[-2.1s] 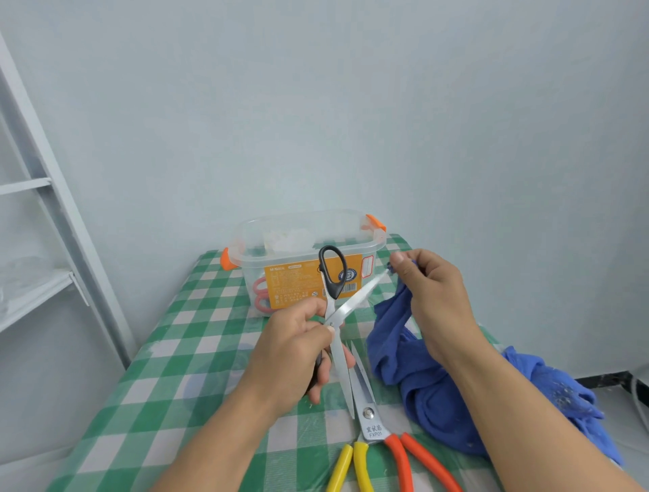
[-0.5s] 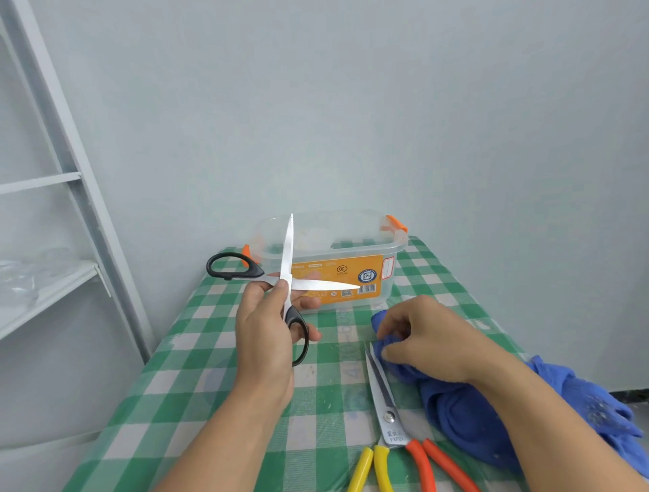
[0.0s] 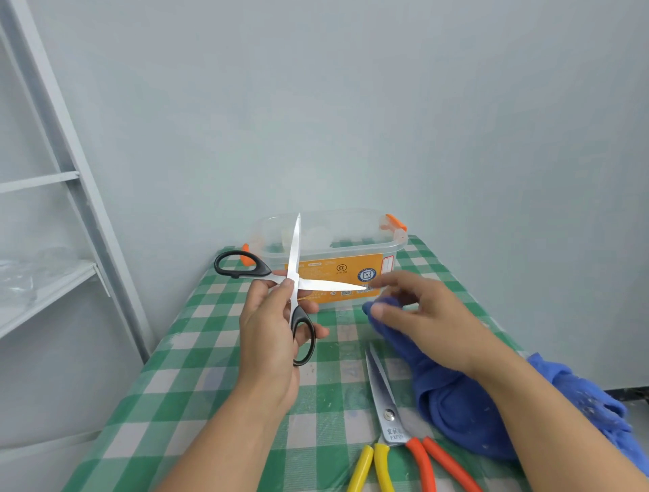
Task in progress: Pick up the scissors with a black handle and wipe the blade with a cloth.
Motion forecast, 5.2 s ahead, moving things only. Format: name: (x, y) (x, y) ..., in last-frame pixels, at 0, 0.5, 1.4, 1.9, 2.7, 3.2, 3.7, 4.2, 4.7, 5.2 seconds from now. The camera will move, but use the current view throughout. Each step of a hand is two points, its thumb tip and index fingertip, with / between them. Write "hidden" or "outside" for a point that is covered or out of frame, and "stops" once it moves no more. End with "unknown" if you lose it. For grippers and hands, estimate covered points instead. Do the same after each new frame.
black-handled scissors: (292, 283) (293, 285) (334, 290) (329, 288) (327, 292) (348, 302) (348, 305) (328, 291) (332, 295) (337, 294)
blue cloth: (458, 401) (458, 404) (496, 385) (498, 384) (485, 378) (496, 377) (438, 395) (492, 379) (495, 379) (432, 399)
left hand: (288, 280)/(297, 283) (290, 282)/(297, 285) (333, 290)/(344, 284) (326, 289)/(336, 286) (331, 300)/(346, 291) (340, 308)/(354, 305) (320, 273)/(348, 285) (309, 271)/(345, 272) (294, 266)/(329, 273) (295, 266)/(325, 277)
right hand: (374, 306)/(368, 299) (395, 336)/(385, 338) (373, 279)/(363, 282) (363, 282)/(356, 282) (346, 285)/(338, 283) (371, 281)/(358, 281) (413, 265)/(400, 258) (338, 295)/(327, 295) (346, 316)/(330, 319) (400, 268)/(390, 268)

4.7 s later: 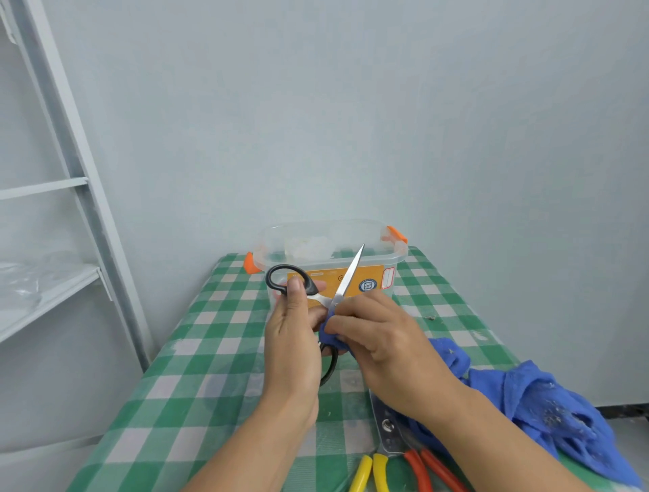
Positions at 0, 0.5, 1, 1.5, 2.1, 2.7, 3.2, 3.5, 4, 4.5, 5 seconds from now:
black-handled scissors: (334, 304) (339, 304) (316, 311) (314, 308) (306, 304) (330, 287) (338, 290) (347, 300) (376, 327) (357, 300) (352, 268)
blue cloth: (492, 391) (430, 410) (429, 404) (432, 408) (445, 424) (442, 415) (445, 415) (440, 404) (435, 404) (433, 399) (426, 398)
left hand: (297, 276)/(331, 283) (299, 276)/(327, 287) (281, 258)/(323, 285) (300, 291)/(326, 269) (294, 300)/(321, 255) (334, 289)/(354, 286) (342, 296)/(364, 295) (350, 309)/(369, 317) (382, 340)/(389, 359) (346, 321)/(346, 325) (342, 270)/(343, 264)
right hand: (347, 326)/(331, 328) (400, 280)/(390, 280) (403, 289)/(398, 286) (395, 298)/(387, 292) (325, 358)/(342, 376) (350, 328)/(357, 347) (362, 310)/(394, 334) (415, 259)/(427, 285) (405, 268)/(414, 272) (424, 286)/(427, 277) (414, 297)/(419, 278)

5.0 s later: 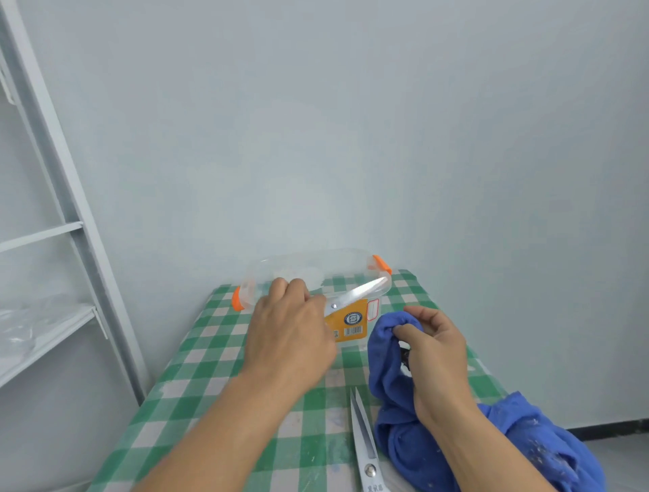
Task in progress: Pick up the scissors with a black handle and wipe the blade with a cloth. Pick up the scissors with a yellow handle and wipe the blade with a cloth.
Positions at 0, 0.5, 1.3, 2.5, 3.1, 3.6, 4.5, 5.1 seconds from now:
blue cloth: (411, 436) (410, 419) (414, 428) (427, 444) (423, 435) (420, 435) (431, 448) (416, 451)
scissors with yellow and orange handles: (372, 479) (372, 479) (372, 479) (372, 479) (364, 468) (328, 399) (321, 324) (320, 334)
left hand: (322, 309)/(325, 301) (308, 286)/(305, 290) (309, 286)/(303, 293) outside outside (324, 444)/(317, 439) (344, 357)/(333, 347) (336, 370)/(321, 372)
right hand: (396, 330)/(401, 311) (397, 327)/(403, 310) (396, 331)/(391, 316) (392, 330)/(378, 321) (403, 317)/(388, 305) (412, 314)/(402, 299) (398, 327)/(394, 303) (357, 347)/(349, 327)

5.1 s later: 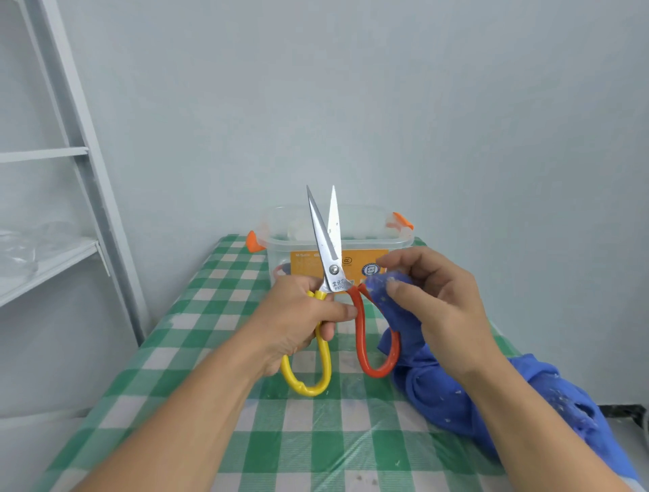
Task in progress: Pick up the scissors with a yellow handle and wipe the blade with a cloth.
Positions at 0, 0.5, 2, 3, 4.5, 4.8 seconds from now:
blue cloth: (441, 391) (434, 399) (450, 413) (452, 414) (494, 387) (496, 389)
scissors with yellow and orange handles: (337, 283) (344, 300) (355, 313) stops
left hand: (355, 314)/(342, 314) (359, 329)/(353, 327) (380, 357)/(356, 345) (381, 360)/(349, 348) (377, 345)/(359, 345) (372, 345)/(351, 352)
right hand: (385, 289)/(379, 268) (360, 303)/(359, 283) (345, 313)/(350, 332) (351, 322)/(357, 336) (341, 299)/(365, 329) (346, 286)/(360, 323)

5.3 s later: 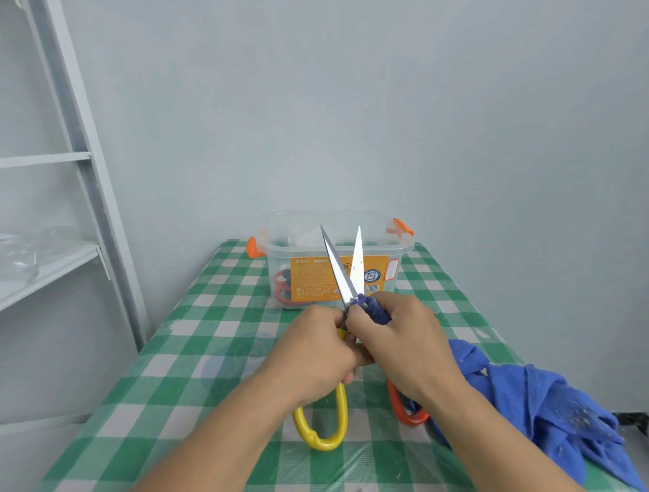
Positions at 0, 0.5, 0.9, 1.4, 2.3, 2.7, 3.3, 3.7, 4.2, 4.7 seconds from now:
blue cloth: (497, 391) (454, 418) (453, 414) (451, 418) (453, 416) (451, 414) (446, 418) (452, 416) (453, 413) (459, 415)
left hand: (369, 350)/(359, 351) (385, 350)/(362, 349) (389, 349)/(368, 345) (387, 354)/(377, 332) (388, 355)/(367, 343) (387, 352)/(372, 332) (390, 352)/(366, 338) (392, 355)/(371, 343) (391, 354)/(377, 331) (392, 359)/(370, 360)
right hand: (352, 307)/(371, 331) (357, 304)/(360, 328) (352, 304)/(357, 315) (346, 314)/(366, 324) (362, 304)/(368, 321) (347, 304)/(368, 321) (363, 307)/(384, 318) (368, 315)/(384, 323) (342, 313)/(375, 325) (374, 330)/(374, 337)

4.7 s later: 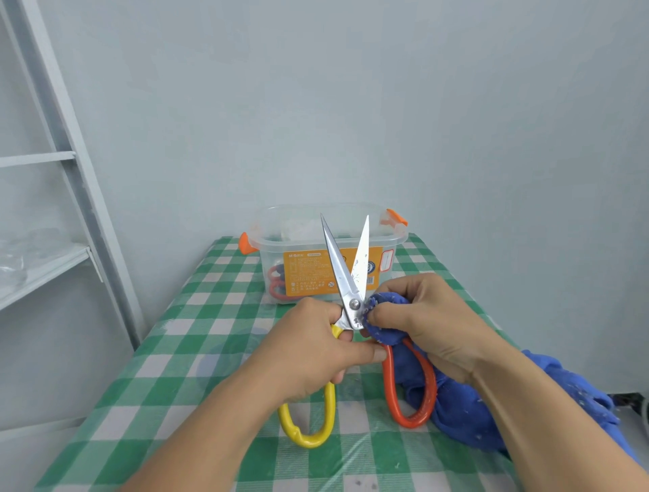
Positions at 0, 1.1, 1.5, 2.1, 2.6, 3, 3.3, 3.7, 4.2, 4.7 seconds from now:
blue cloth: (456, 404) (457, 401) (450, 396) (440, 404) (439, 404) (438, 404) (437, 407) stops
scissors with yellow and orange handles: (354, 319) (352, 318) (343, 306) (303, 264) (314, 270) (328, 277) (337, 281) (339, 284) (345, 290) (349, 290)
left hand: (388, 351)/(366, 353) (385, 352)/(345, 351) (372, 339)/(338, 347) (312, 257)/(313, 296) (292, 250)/(331, 306) (308, 259)/(348, 310) (316, 265)/(357, 304) (319, 269)/(352, 305) (329, 272)/(357, 323) (331, 274)/(366, 322)
right hand: (369, 323)/(370, 330) (375, 273)/(378, 294) (378, 272)/(385, 288) (338, 303)/(354, 326) (357, 283)/(353, 290) (356, 289)/(350, 306) (344, 303)/(349, 309) (338, 311)/(354, 317) (341, 310)/(353, 314) (348, 318)/(358, 323)

